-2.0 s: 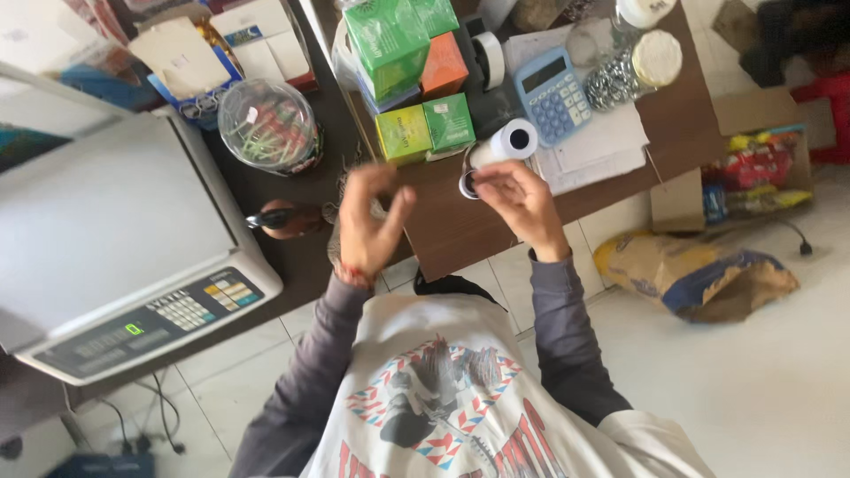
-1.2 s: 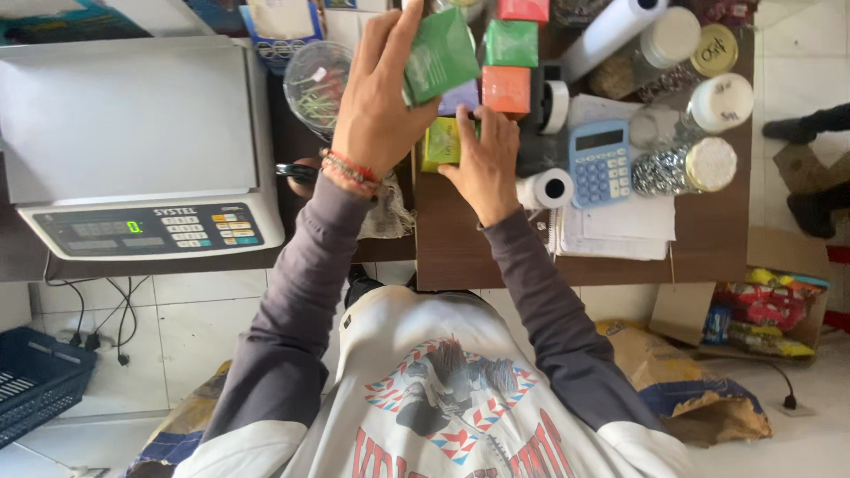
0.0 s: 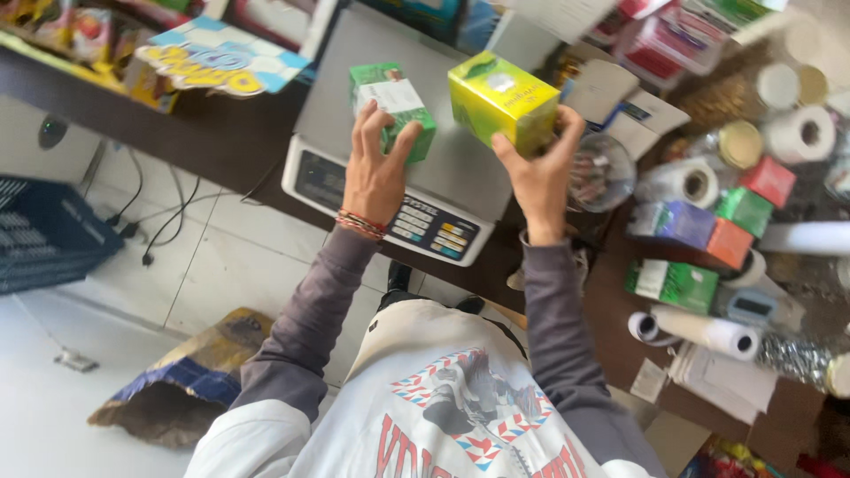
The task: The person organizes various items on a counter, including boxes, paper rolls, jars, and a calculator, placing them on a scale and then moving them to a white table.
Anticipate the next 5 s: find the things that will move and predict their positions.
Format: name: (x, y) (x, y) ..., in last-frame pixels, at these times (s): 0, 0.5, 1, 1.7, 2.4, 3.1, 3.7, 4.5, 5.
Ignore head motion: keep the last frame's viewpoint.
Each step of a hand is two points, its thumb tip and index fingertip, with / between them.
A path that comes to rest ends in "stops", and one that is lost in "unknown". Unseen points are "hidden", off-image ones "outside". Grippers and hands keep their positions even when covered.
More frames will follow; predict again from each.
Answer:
green tea box with white band: (392, 109) (393, 95) (387, 89) stops
yellow tea box: (503, 102) (431, 52) (407, 54) stops
bright green tea box: (675, 285) (675, 285) (675, 285) (675, 276) (806, 320) (502, 164) (449, 78) (408, 25) (414, 15)
purple tea box: (672, 223) (672, 223) (672, 223) (672, 223) (749, 256) (337, 178) (377, 136) (385, 142) (385, 142)
left hand: (397, 143)/(417, 124) (428, 147)/(394, 100) (396, 133)/(375, 101) (658, 277)/(701, 246) (714, 300)/(751, 261) (345, 221)/(352, 201) (419, 195)/(408, 165) (352, 34)/(361, 7) (355, 88)/(352, 41)
right hand: (495, 136)/(555, 104) (455, 92)/(477, 52) (418, 85)/(462, 63) (652, 284)/(717, 277) (815, 329)/outside (512, 203)/(555, 146) (445, 104)/(481, 63) (404, 86)/(427, 45) (481, 199)/(527, 111)

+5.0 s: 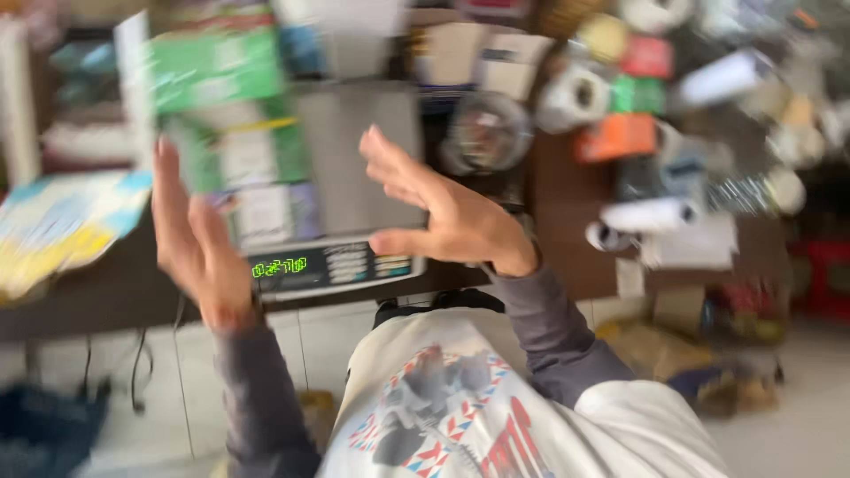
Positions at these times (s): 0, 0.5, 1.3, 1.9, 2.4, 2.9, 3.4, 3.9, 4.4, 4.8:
dark green tea box: (636, 96) (636, 96) (700, 123) (496, 125) (324, 129) (244, 141) (268, 133) stops
orange tea box: (618, 137) (618, 137) (665, 171) (486, 205) (287, 252) (258, 209) (263, 205) stops
red tea box: (644, 57) (644, 57) (644, 57) (644, 57) (644, 57) (644, 57) (644, 57) (644, 57) (634, 50) (675, 88)
left hand: (192, 204)/(163, 153) (618, 268)/(617, 261) (625, 226)/(624, 222) (464, 232)/(397, 161) (284, 295)/(225, 230) (258, 249)/(190, 183) (257, 269)/(144, 207) (381, 262)/(338, 246) (592, 215)/(596, 209) (595, 192)/(596, 177)
right hand: (380, 244)/(378, 133) (608, 125)/(686, 105) (692, 139)/(732, 134) (539, 136)/(513, 101) (365, 136)/(344, 153) (253, 149)/(310, 136) (322, 166)/(335, 138) (600, 185)/(567, 161) (606, 59)/(663, 35) (700, 93)/(739, 75)

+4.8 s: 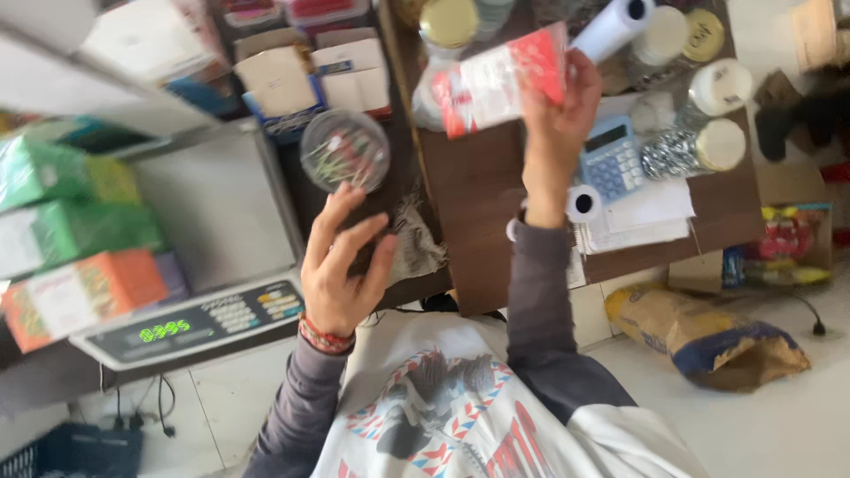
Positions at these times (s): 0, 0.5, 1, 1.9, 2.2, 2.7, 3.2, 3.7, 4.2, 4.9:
red tea box: (502, 82) (78, 237) outside stops
plastic bag roll with cardboard core: (432, 100) hidden hidden (444, 98) (454, 107) (257, 151) (185, 167) (175, 187) stops
short slim white roll: (582, 203) (582, 203) (582, 203) (582, 203) (582, 203) (582, 203) (582, 203) (582, 203) (564, 214) (531, 218)
left hand: (386, 237)/(381, 221) (126, 322)/(28, 336) (127, 317)/outside (289, 312)/(281, 299) (375, 275)/(367, 258) (267, 289)/(260, 277) (292, 332)/(287, 319) (461, 319)/(468, 304) (610, 254)/(599, 179) (561, 224)/(547, 191)
right hand: (526, 85)/(571, 52) (73, 199)/(85, 177) (139, 215)/(142, 164) (435, 132)/(454, 96) (439, 130)/(456, 118) (273, 194)/(274, 159) (212, 205)/(178, 181) (508, 252)/(501, 188) (713, 167)/(727, 152) (599, 76)/(649, 28)

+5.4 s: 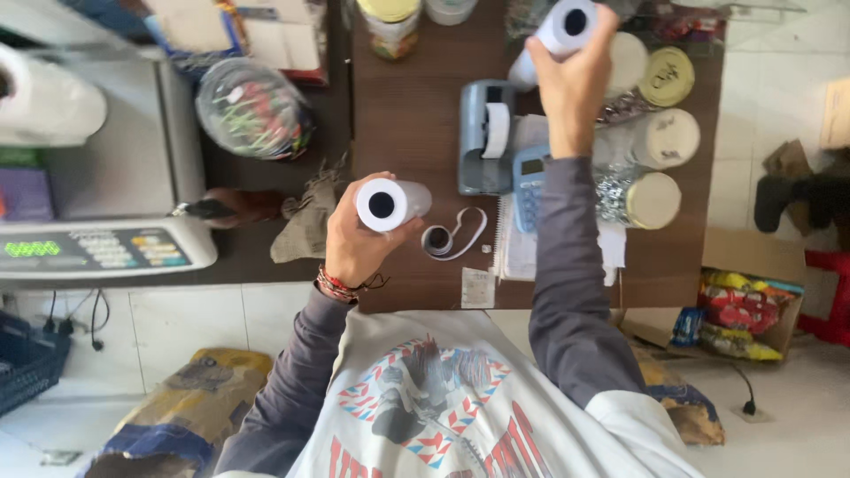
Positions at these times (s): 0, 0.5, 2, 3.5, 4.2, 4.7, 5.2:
short slim white roll: (392, 204) (188, 254) (62, 171) (45, 188) stops
long slim white roll: (555, 40) (287, 89) (67, 121) (57, 145) stops
beige mesh rag: (307, 220) (307, 220) (307, 220) (340, 220) (399, 201) stops
brown spray bottle with black trigger: (235, 207) hidden hidden (231, 213) (339, 163) (419, 116) (422, 116)
left hand: (419, 223)/(388, 180) (191, 273)/(85, 247) (50, 199)/outside (283, 228)/(214, 216) (378, 174)/(341, 138) (434, 138)/(410, 95) (423, 162)/(389, 107)
right hand: (532, 41)/(586, 9) (249, 136)/(282, 33) outside (353, 228)/(354, 194) (408, 194)/(419, 182) (480, 212)/(507, 200) (458, 185)/(522, 148)

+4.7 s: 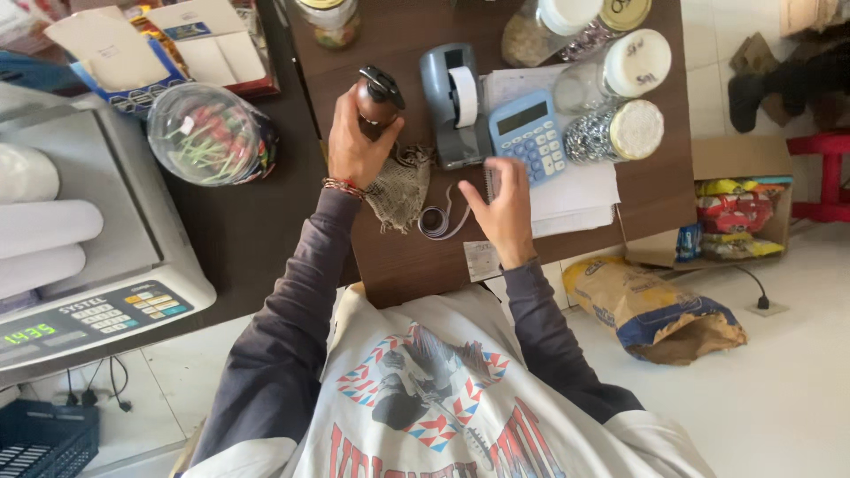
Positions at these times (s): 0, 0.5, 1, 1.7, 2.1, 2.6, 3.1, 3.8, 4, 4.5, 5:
brown spray bottle with black trigger: (377, 102) (381, 101) (381, 101) (381, 101) (381, 101) (381, 101) (381, 101) (381, 101) (379, 99) (463, 58) (471, 66)
gray tape dispenser: (454, 105) (454, 103) (453, 106) (454, 156) (399, 247) (272, 264) (251, 257) (233, 261) stops
left hand: (398, 121)/(363, 82) (394, 148)/(345, 100) (438, 231)/(432, 210) (471, 180)/(448, 165) (422, 280)/(391, 224) (288, 283)/(266, 258) (235, 285)/(228, 267) (284, 231)/(282, 217) (362, 202)/(353, 181) (407, 7)/outside outside
right hand: (463, 184)/(486, 166) (434, 162)/(489, 109) (432, 161)/(491, 109) (449, 208)/(504, 153) (426, 280)/(432, 234) (282, 258)/(287, 227) (267, 261)/(277, 221) (352, 169)/(393, 91) (349, 130)/(383, 93) (433, 75)/(491, 39) (414, 208)/(407, 164)

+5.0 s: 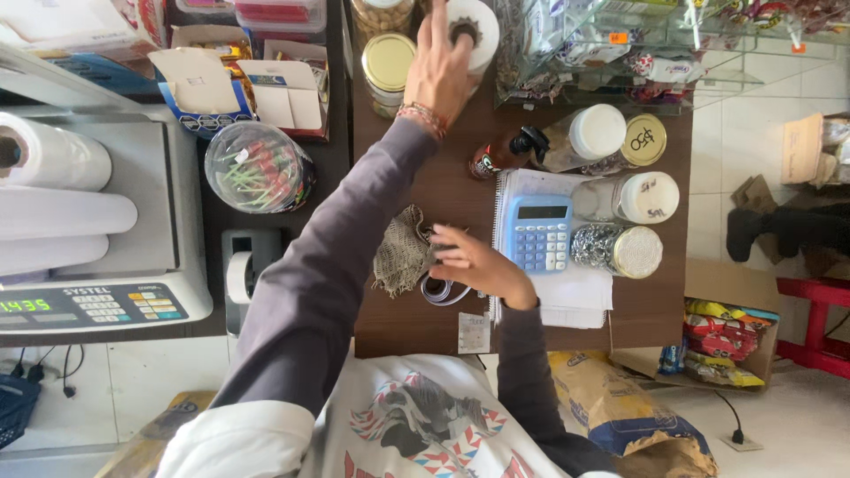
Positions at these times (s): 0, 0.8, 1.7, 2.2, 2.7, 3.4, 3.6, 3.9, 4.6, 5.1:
thick white plastic bag roll: (466, 36) (239, 261) (87, 123) (37, 130) (31, 140) stops
candy jar with gold lid: (389, 72) (389, 72) (389, 72) (389, 72) (389, 72) (396, 127) (398, 131) (370, 171) (208, 335) (7, 472)
peanut jar with white lid: (382, 16) (382, 16) (382, 16) (382, 16) (382, 16) (382, 16) (380, 12) (388, 26) (358, 270) (109, 401)
left hand: (476, 68)/(461, 48) (243, 279)/(246, 269) (18, 354)/(5, 353) (81, 343)/(77, 341) (270, 302)/(265, 292) (414, 157)/(361, 88) (421, 156)/(381, 102) (388, 194)/(351, 147) (230, 375)/(167, 297) outside
right hand: (433, 270)/(433, 226) (294, 249)/(319, 138) (127, 173)/(140, 84) (112, 197)/(146, 114) (361, 131)/(389, 107) (365, 79)/(423, 34) (349, 28)/outside (360, 40)/outside (339, 301)/(390, 236) (117, 456)/(95, 357)

